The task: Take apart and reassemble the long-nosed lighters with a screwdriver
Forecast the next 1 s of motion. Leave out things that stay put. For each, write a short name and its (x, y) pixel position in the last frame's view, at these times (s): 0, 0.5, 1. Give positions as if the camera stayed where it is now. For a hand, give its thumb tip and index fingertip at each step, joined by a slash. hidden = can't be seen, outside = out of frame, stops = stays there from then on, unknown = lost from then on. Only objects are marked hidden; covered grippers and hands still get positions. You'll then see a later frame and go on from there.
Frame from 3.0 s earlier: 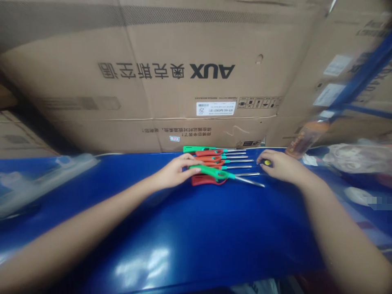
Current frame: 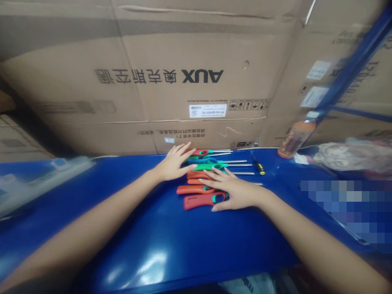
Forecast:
orange long-nosed lighter: (197, 189) (205, 188) (203, 192)
left hand: (195, 165)/(196, 150) (191, 189)/(193, 183) (197, 198)/(201, 180)
right hand: (213, 214)/(198, 180) (251, 165)/(255, 159) (235, 189)/(227, 182)

